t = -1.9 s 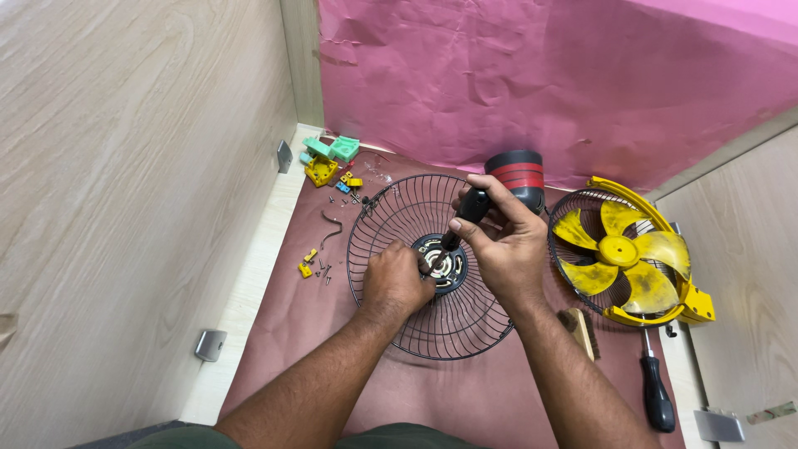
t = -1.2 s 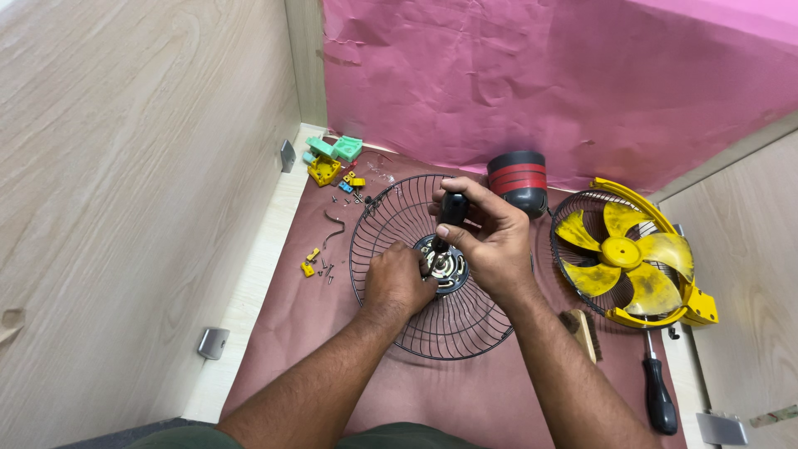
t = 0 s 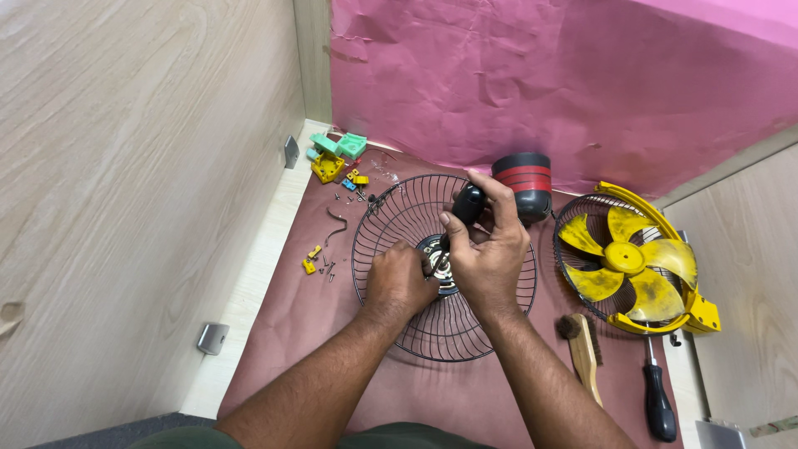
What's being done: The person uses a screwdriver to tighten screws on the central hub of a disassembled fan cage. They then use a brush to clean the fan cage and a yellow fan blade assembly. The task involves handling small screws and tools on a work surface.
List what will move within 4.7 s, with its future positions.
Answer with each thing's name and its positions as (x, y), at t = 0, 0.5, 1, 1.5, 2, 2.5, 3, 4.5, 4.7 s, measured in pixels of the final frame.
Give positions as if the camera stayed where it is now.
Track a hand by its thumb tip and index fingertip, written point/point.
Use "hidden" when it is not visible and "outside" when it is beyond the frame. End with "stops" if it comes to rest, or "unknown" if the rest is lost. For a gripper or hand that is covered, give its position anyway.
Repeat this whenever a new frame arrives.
black-handled screwdriver: (456, 224) (444, 225) (450, 223) (438, 225) (452, 228) (439, 234) (444, 238) (432, 239) (437, 233)
right hand: (442, 212)/(466, 174) (434, 229)/(432, 181) (437, 220)/(445, 177) (428, 222)/(423, 182) (442, 223)/(447, 186) (428, 244)/(424, 211) (429, 246)/(430, 225) (420, 248)/(414, 221) (422, 237)/(423, 211)

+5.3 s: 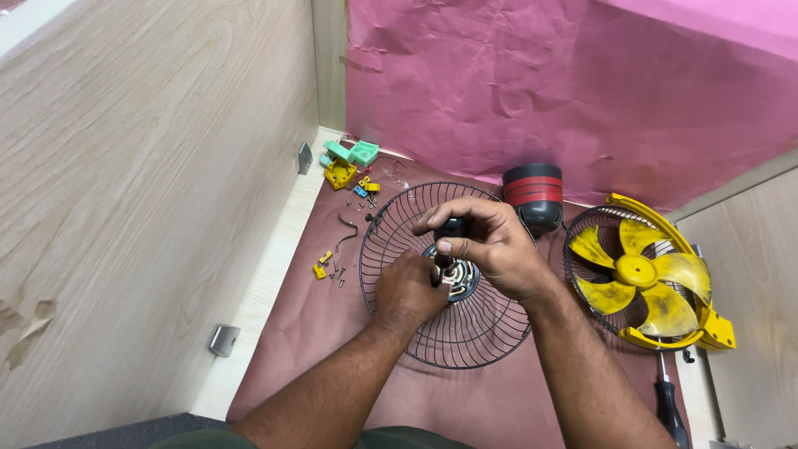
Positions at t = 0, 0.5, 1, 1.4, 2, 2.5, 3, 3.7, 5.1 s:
black-handled screwdriver: (448, 243) (453, 238) (450, 248) (449, 250) (459, 244) (466, 245) (442, 256) (452, 251) (463, 248)
right hand: (439, 246)/(433, 225) (432, 232)/(439, 213) (436, 263)/(440, 241) (430, 265)/(438, 243) (461, 248)/(457, 234) (461, 240)/(472, 225) (437, 270)/(431, 251) (440, 266)/(447, 243) (455, 240)/(473, 224)

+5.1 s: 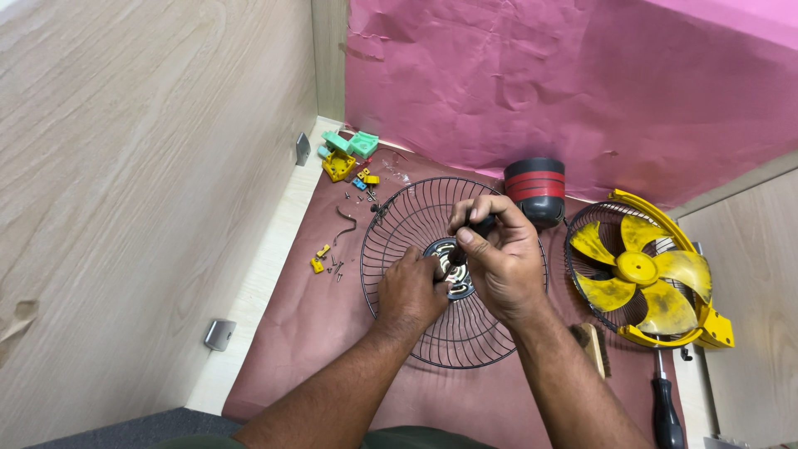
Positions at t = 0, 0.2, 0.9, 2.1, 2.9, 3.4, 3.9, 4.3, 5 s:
black-handled screwdriver: (465, 244) (468, 245) (447, 247) (446, 245) (446, 249) (433, 250) (428, 250) (451, 252) (438, 257)
left hand: (449, 289)/(437, 277) (450, 289)/(438, 278) (450, 280)/(439, 272) (451, 280)/(439, 268) (448, 279)/(436, 260) (438, 281)/(435, 262) (446, 271)/(436, 256) (445, 287)/(436, 276) (448, 275)/(439, 272)
right hand: (457, 236)/(476, 220) (460, 230)/(478, 213) (445, 248)/(435, 235) (437, 245)/(432, 240) (433, 259)/(427, 249) (411, 266)/(412, 255) (403, 255)/(411, 253) (465, 245)/(449, 256) (441, 236)/(424, 238)

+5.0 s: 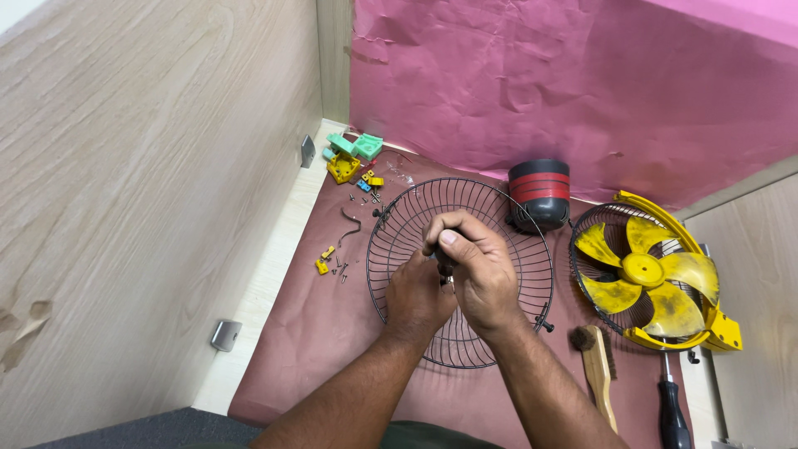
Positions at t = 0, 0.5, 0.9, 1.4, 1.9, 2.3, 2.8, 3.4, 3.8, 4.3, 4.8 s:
black-handled screwdriver: (445, 257) (453, 267) (460, 259) (456, 263) (468, 253) (465, 250) (468, 254) (484, 257) (446, 259) (449, 258) (498, 270)
left hand: (453, 275)/(443, 272) (446, 280)/(438, 265) (447, 286)/(442, 279) (449, 283)/(442, 274) (449, 287)/(442, 279) (449, 288)/(443, 280) (450, 288)/(444, 282) (450, 294)/(443, 283) (452, 284)/(436, 269) (461, 278)/(441, 263) (452, 293)/(441, 284)
right hand: (448, 236)/(431, 238) (449, 250)/(442, 271) (472, 234)/(464, 259) (461, 235)/(444, 253) (487, 218)/(485, 241) (480, 209)/(472, 233) (495, 211)/(479, 230) (507, 223)/(490, 215) (438, 273)/(421, 232) (425, 265)/(436, 229) (480, 268)/(507, 228)

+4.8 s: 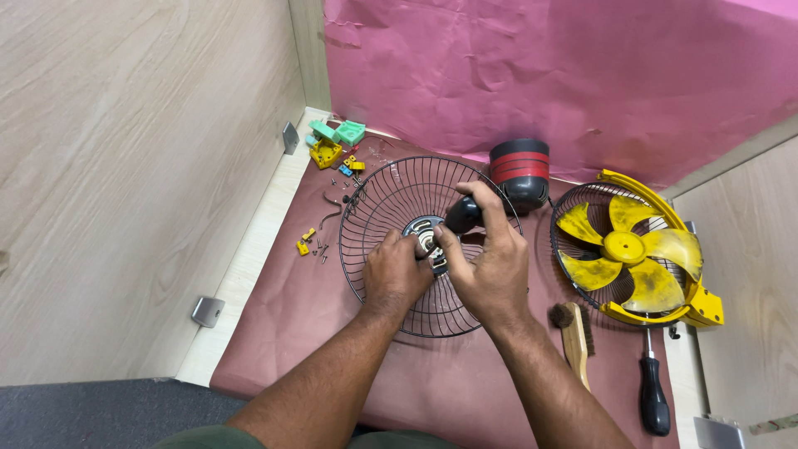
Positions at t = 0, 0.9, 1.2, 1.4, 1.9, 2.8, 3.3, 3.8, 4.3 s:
black-handled screwdriver: (454, 226) (423, 222) (417, 219) (436, 215) (416, 218) (418, 212) (424, 210) (443, 205) (503, 238)
right hand: (438, 226)/(459, 185) (420, 230)/(405, 183) (412, 232)/(401, 183) (431, 220)/(426, 173) (410, 233)/(404, 181) (412, 220)/(405, 171) (420, 220)/(410, 177) (424, 206)/(445, 162) (510, 227)/(550, 203)

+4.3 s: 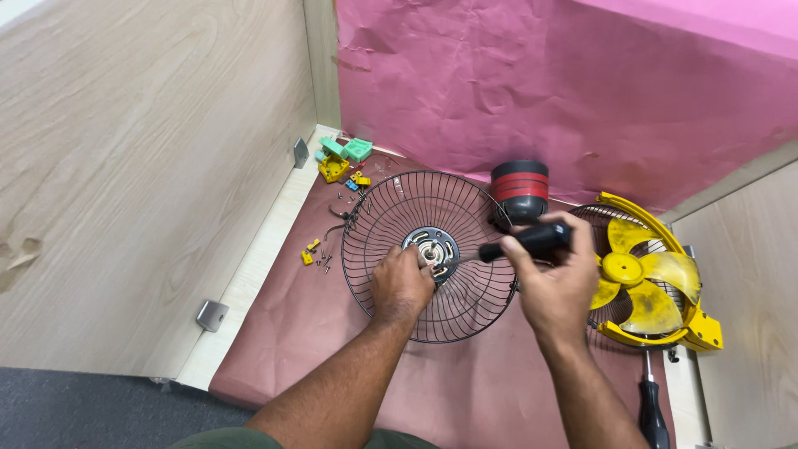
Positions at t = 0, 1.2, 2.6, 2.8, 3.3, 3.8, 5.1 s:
black wire fan cage with motor hub: (430, 256) (434, 253) (454, 255) (457, 254) (441, 254) stops
black-handled screwdriver: (499, 249) (514, 318) stops
wooden-handled brush: (565, 339) (565, 339) (452, 331) (440, 279) (434, 312) (409, 267) (415, 236)
left hand: (430, 271)/(418, 265) (395, 289)/(372, 278) (414, 254)/(422, 252) (403, 247)/(423, 247) (359, 233)/(392, 245) (364, 250)/(388, 246) (359, 264)/(364, 262)
right hand: (505, 239)/(543, 217) (505, 351)/(507, 336) (462, 371)/(465, 340) (442, 298)/(434, 288) (453, 337)/(443, 319) (420, 287)/(426, 276) (405, 236)/(421, 229)

